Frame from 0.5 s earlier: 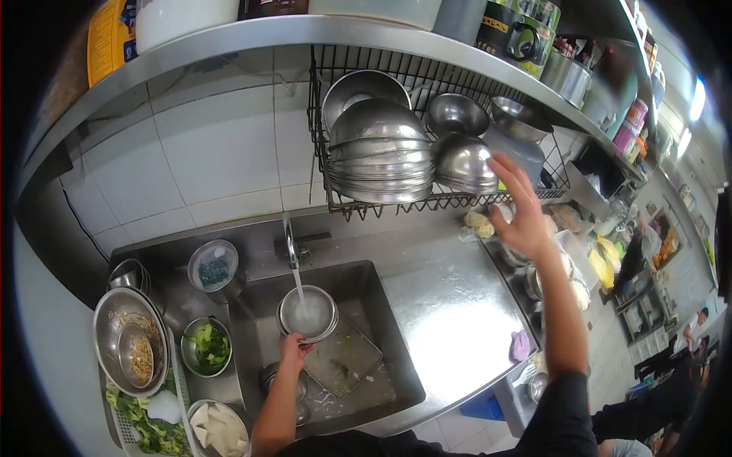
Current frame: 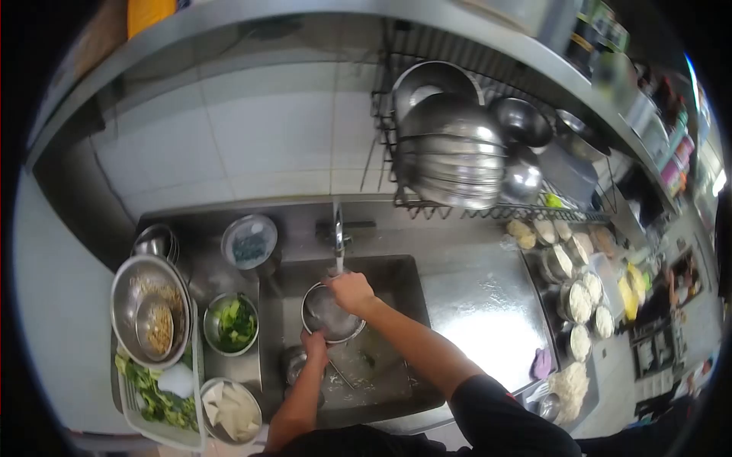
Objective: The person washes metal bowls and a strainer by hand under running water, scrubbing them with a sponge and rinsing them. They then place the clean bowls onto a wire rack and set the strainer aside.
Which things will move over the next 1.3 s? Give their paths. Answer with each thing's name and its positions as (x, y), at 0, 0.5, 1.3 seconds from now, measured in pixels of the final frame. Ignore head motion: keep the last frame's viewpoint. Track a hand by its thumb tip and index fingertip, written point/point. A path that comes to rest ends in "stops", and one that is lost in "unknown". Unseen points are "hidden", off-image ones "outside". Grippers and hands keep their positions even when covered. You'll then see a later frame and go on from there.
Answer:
small steel bowl: (332, 308) (532, 257) (525, 178)
stack of small steel bowls: (333, 314) (354, 297) (345, 311)
left hand: (325, 328)/(317, 316) (350, 279)/(349, 270) (318, 321)/(321, 288)
right hand: (341, 293)/(332, 281) (551, 262)/(554, 245) (377, 295)/(361, 297)

